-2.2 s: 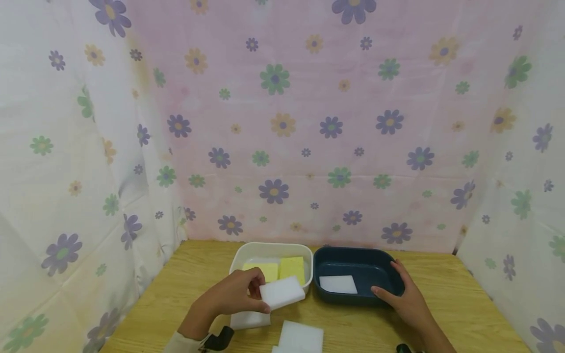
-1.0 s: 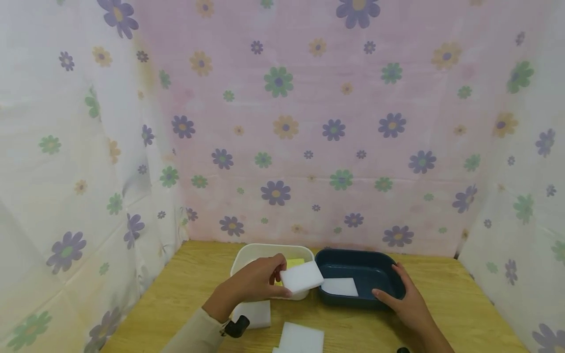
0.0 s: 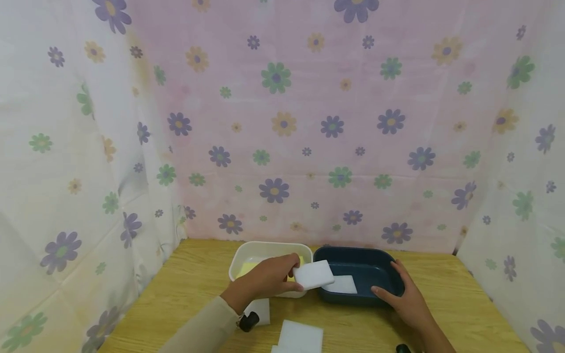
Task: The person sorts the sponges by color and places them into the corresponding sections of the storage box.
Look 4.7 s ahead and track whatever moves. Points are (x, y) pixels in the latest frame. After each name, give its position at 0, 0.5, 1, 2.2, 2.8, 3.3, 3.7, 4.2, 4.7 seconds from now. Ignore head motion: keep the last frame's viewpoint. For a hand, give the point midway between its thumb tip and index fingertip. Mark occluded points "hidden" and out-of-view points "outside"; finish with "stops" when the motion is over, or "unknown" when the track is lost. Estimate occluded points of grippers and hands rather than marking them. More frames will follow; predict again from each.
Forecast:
white sponge: (313, 275) (324, 270) (333, 268) (334, 263) (337, 264) (338, 260) (335, 261) (335, 266) (334, 267)
left hand: (295, 280) (306, 274) (315, 269) (317, 264) (319, 265) (321, 261) (319, 260) (319, 259) (310, 259)

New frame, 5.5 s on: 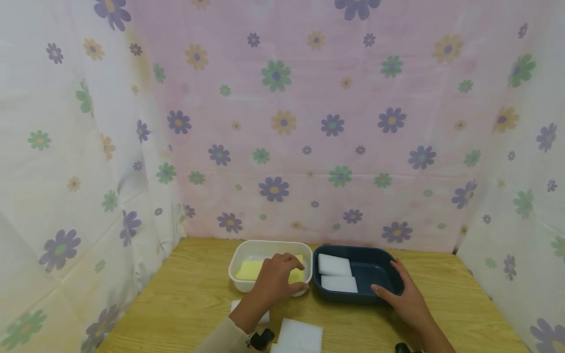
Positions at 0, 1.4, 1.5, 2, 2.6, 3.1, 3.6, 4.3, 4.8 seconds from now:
white sponge: (300, 333) (300, 333) (300, 333) (300, 333) (302, 335) (303, 326) (306, 325) (310, 326) (312, 330)
left hand: (300, 278) (289, 300) (289, 300) (290, 324) (287, 332) (289, 326) (291, 327) (294, 329) (294, 335)

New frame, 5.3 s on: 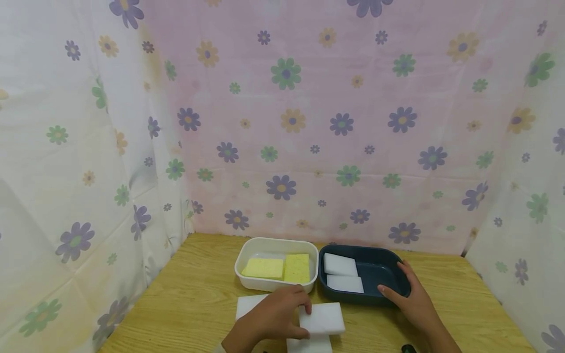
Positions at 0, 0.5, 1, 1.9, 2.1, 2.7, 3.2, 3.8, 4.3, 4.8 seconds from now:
white sponge: (321, 319) (328, 309) (334, 295) (345, 275) (347, 274) (356, 270) (362, 269) (365, 273) (371, 276) (375, 277)
left hand: (304, 326) (309, 318) (316, 306) (335, 283) (338, 282) (347, 274) (355, 275) (360, 280) (365, 281) (367, 286)

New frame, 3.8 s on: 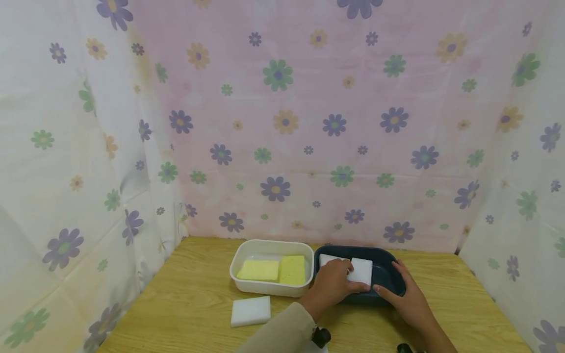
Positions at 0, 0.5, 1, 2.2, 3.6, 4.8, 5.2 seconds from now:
white sponge: (360, 273) (366, 275) (370, 276) (378, 282) stops
white sponge: (321, 349) (321, 349) (321, 349) (321, 349) (321, 349) (299, 340) (298, 338)
left hand: (355, 280) (360, 281) (362, 286) (366, 294) (297, 323) (284, 346) (286, 344)

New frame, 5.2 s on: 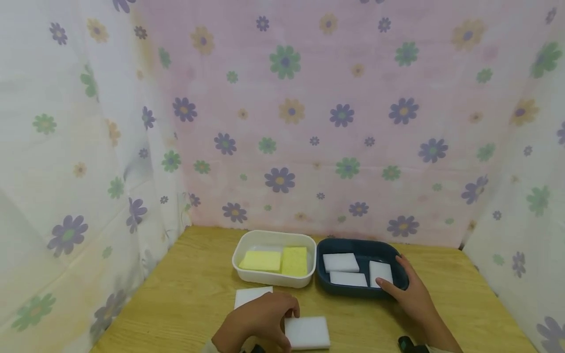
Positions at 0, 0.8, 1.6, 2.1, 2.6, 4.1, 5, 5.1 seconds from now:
white sponge: (307, 332) (317, 321) (329, 286) (335, 250) (334, 240) (334, 256) (336, 267) (335, 267)
left hand: (288, 334) (299, 325) (315, 295) (321, 261) (324, 250) (329, 264) (330, 270) (330, 270)

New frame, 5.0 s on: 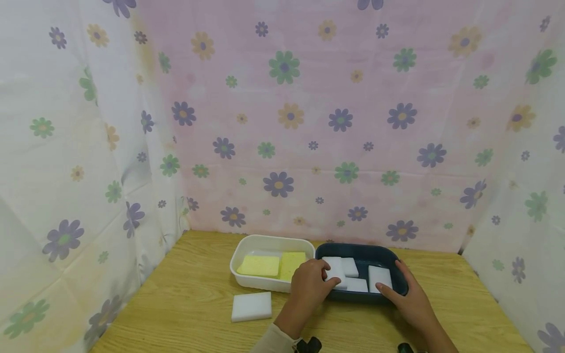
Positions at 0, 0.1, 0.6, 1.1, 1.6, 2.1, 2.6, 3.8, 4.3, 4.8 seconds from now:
white sponge: (252, 306) (252, 306) (252, 306) (252, 306) (252, 306) (252, 306) (250, 310) (261, 320) (270, 322) (288, 322)
left hand: (329, 275) (329, 275) (324, 277) (306, 283) (283, 286) (255, 300) (250, 308) (254, 317) (261, 320) (276, 320)

